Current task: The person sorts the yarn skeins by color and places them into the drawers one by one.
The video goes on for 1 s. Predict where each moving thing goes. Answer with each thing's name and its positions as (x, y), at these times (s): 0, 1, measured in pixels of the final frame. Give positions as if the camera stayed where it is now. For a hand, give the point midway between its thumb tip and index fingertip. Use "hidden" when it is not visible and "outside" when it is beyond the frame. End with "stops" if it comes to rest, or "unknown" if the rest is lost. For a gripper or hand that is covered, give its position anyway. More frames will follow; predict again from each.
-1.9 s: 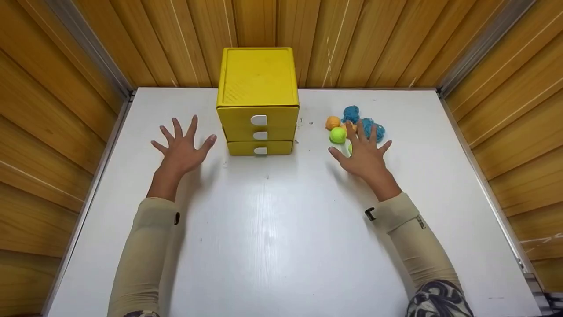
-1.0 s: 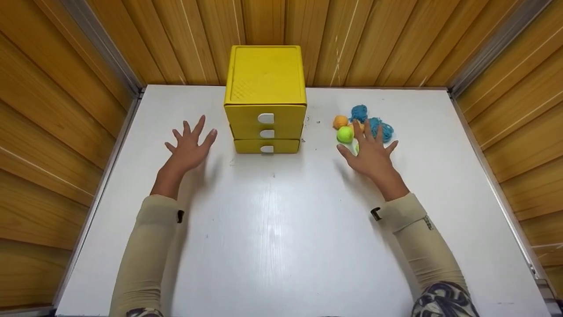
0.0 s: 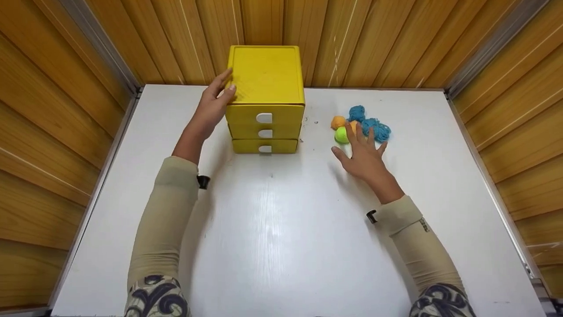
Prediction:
right hand: (345, 137) (325, 140)

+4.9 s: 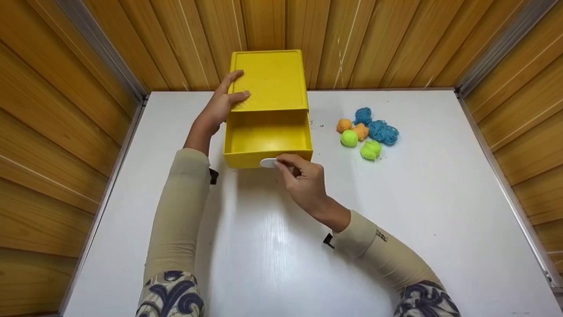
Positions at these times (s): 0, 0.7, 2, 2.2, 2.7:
right hand: (279, 165) (281, 168) (359, 143) (371, 145) (373, 150)

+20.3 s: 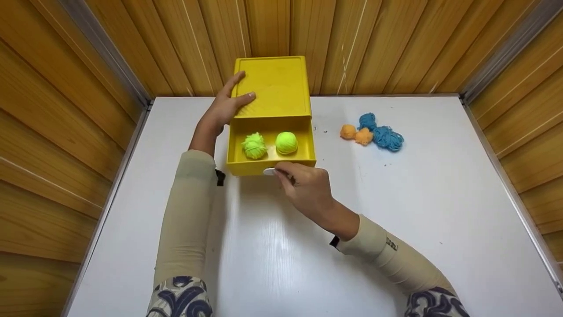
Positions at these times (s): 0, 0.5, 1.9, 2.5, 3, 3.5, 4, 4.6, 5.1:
yellow plastic drawer with white handle: (271, 160) (271, 161) (270, 155) (269, 151) (269, 141) (270, 133) (270, 128) stops
right hand: (279, 174) (279, 175) (278, 166) (277, 158) (277, 145) (277, 136) (277, 131) stops

